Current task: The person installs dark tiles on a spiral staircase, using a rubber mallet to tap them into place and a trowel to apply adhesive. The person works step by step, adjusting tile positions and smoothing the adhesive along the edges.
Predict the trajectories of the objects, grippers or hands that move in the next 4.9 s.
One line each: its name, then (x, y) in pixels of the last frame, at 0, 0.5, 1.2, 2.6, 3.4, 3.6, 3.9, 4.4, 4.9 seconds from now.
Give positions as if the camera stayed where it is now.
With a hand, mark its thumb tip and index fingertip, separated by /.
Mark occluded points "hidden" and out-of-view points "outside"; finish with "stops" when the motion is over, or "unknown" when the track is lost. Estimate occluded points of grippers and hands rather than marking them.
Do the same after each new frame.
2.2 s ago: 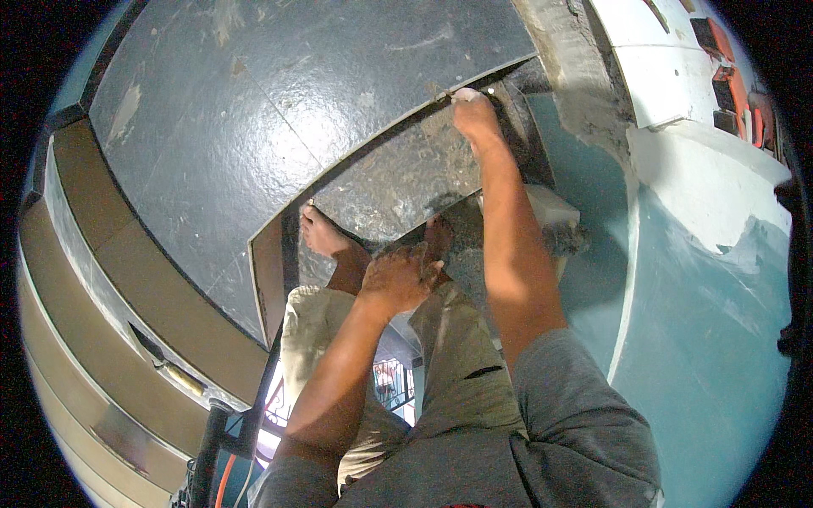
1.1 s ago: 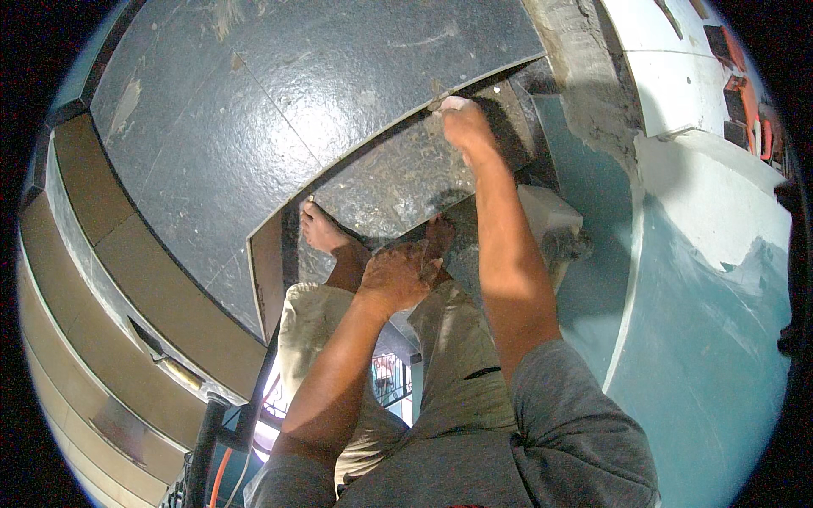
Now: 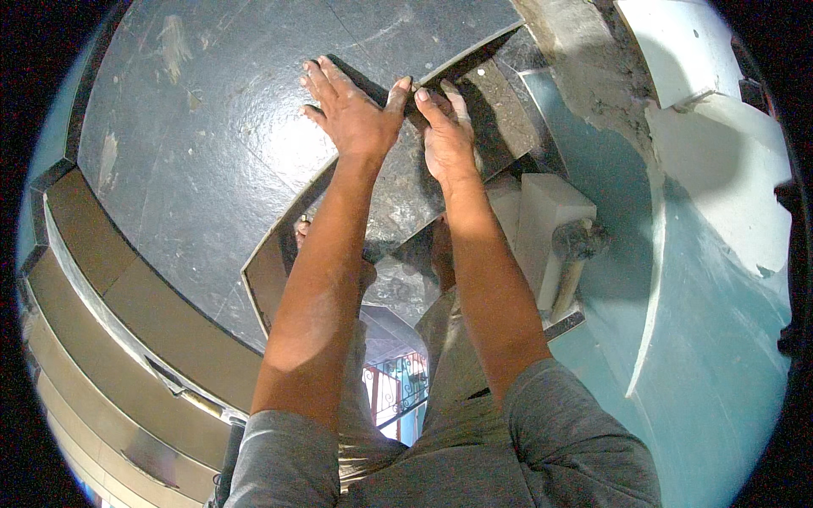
left hand: (411, 85)/(318, 62) (410, 84)/(319, 61) (407, 84)/(317, 59) (395, 110)/(371, 59) (395, 145)/(406, 93) (385, 167)/(392, 111) (377, 159)/(363, 100) (404, 117)/(399, 65) (407, 103)/(395, 55)
right hand: (419, 95)/(437, 82) (418, 90)/(435, 79) (413, 90)/(436, 85) (413, 94)/(439, 88) (415, 98)/(439, 90) (416, 97)/(437, 89) (416, 99)/(437, 94) (419, 99)/(441, 94) (419, 96)/(450, 94)

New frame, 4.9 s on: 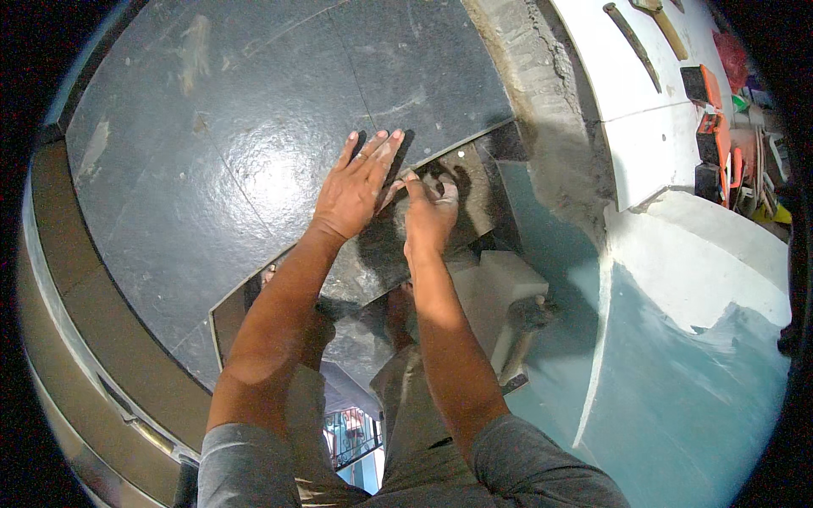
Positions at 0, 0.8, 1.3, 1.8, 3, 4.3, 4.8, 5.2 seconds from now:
right hand: (410, 175)/(434, 174) (501, 108)/(533, 69) (501, 103)/(536, 76) (497, 104)/(527, 73) (489, 100)/(524, 75) (488, 113)/(519, 80) (483, 115)/(514, 82) (484, 110)/(516, 76)

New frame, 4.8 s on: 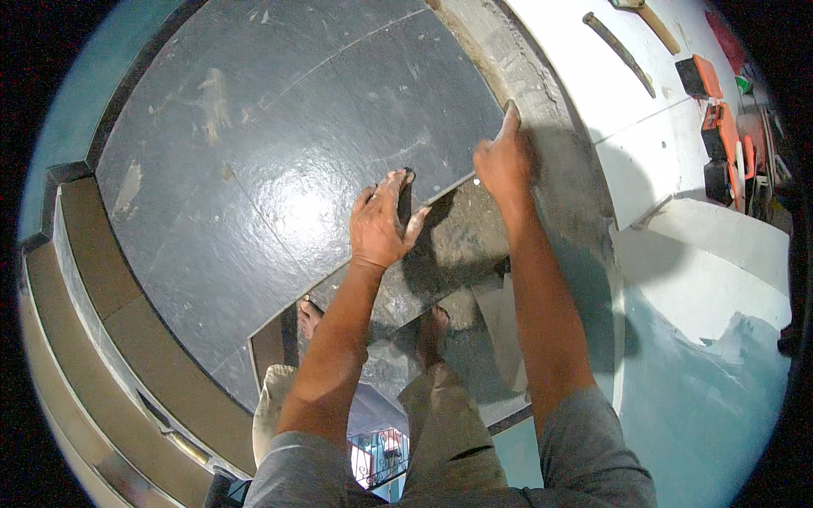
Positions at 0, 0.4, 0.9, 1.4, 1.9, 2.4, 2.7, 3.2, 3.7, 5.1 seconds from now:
left hand: (423, 208)/(401, 171) (422, 208)/(401, 170) (421, 207)/(399, 170) (422, 208)/(400, 169) (422, 208)/(400, 169) (424, 207)/(399, 169) (423, 208)/(399, 169) (423, 207)/(399, 170) (423, 206)/(401, 169) (351, 207)/(340, 184)
right hand: (489, 145)/(514, 108) (489, 140)/(516, 101) (513, 158)/(532, 122) (494, 146)/(525, 127) (512, 154)/(525, 132) (523, 153)/(526, 139) (517, 155)/(524, 140) (520, 152)/(521, 143) (515, 175)/(521, 166) (438, 238)/(466, 206)

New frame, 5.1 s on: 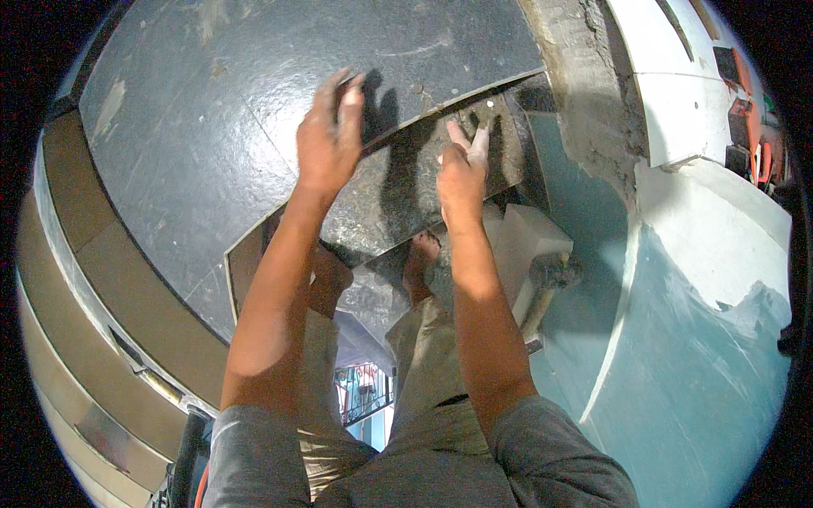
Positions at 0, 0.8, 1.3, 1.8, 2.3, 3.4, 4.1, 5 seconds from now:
left hand: (357, 96)/(347, 75) (319, 245)/(312, 223) (336, 240)/(326, 217) (344, 240)/(329, 215) (352, 240)/(333, 215) (352, 240)/(327, 213) (412, 106)/(405, 58) (419, 100)/(413, 51)
right hand: (448, 147)/(480, 122) (431, 132)/(467, 118) (447, 119)/(481, 78) (512, 101)/(549, 58) (522, 77)/(550, 29) (456, 34)/(476, 5) (506, 14)/outside (493, 16)/outside

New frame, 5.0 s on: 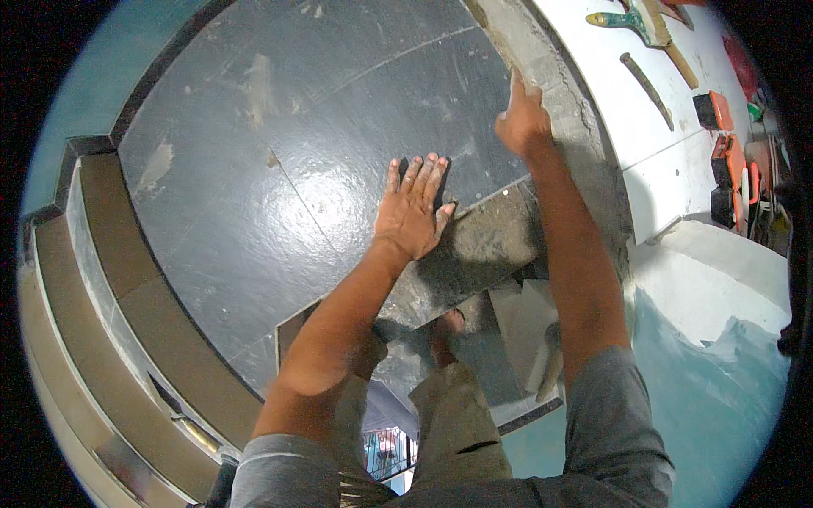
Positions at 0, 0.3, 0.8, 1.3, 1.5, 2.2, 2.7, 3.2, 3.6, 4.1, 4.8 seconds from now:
left hand: (450, 203)/(443, 159) (426, 224)/(412, 175) (297, 451)/(283, 437) (320, 468)/(316, 456) (316, 480)/(310, 463) (365, 484)/(364, 476) (347, 480)/(348, 471) (342, 471)/(344, 461) (354, 484)/(354, 475) (353, 476)/(352, 466) (366, 485)/(366, 478)
right hand: (506, 116)/(522, 72) (523, 161)/(551, 121) (521, 371)/(526, 342) (560, 352)/(564, 331) (558, 369)/(574, 338) unknown

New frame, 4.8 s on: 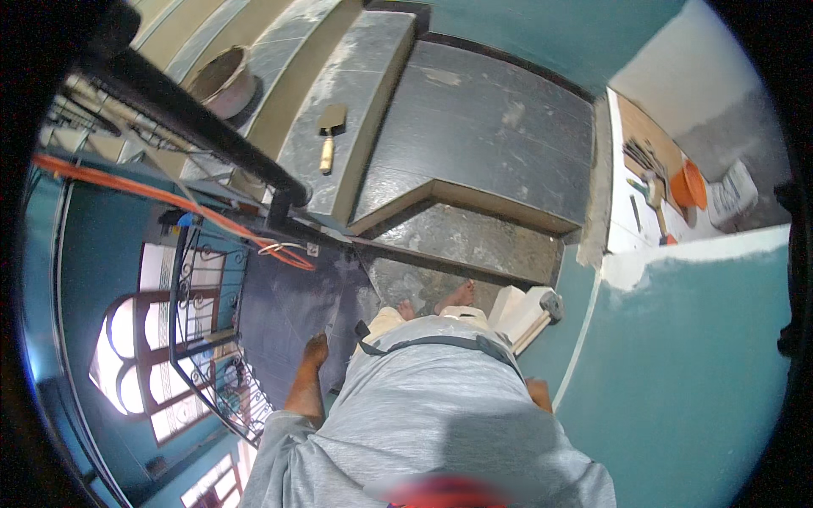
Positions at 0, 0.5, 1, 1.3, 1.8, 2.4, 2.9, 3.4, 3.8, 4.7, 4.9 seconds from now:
left hand: (323, 337)/(322, 336) (330, 310)/(331, 312) (317, 335)/(312, 333) (322, 315)/(321, 313) (323, 329)/(319, 332) (325, 322)/(324, 323) (330, 326)/(329, 325) (337, 333)/(337, 331) (334, 328)/(335, 330) (330, 333)/(329, 326) (327, 330)/(325, 326)
right hand: (524, 377)/(526, 385) (529, 342)/(528, 349) (523, 355)/(524, 360) (522, 349)/(522, 352) (521, 360)/(521, 369) (522, 353)/(523, 360) (523, 354)/(527, 360) (529, 349)/(530, 357) (528, 346)/(531, 352) (524, 342)/(522, 345) (521, 343)/(521, 347)

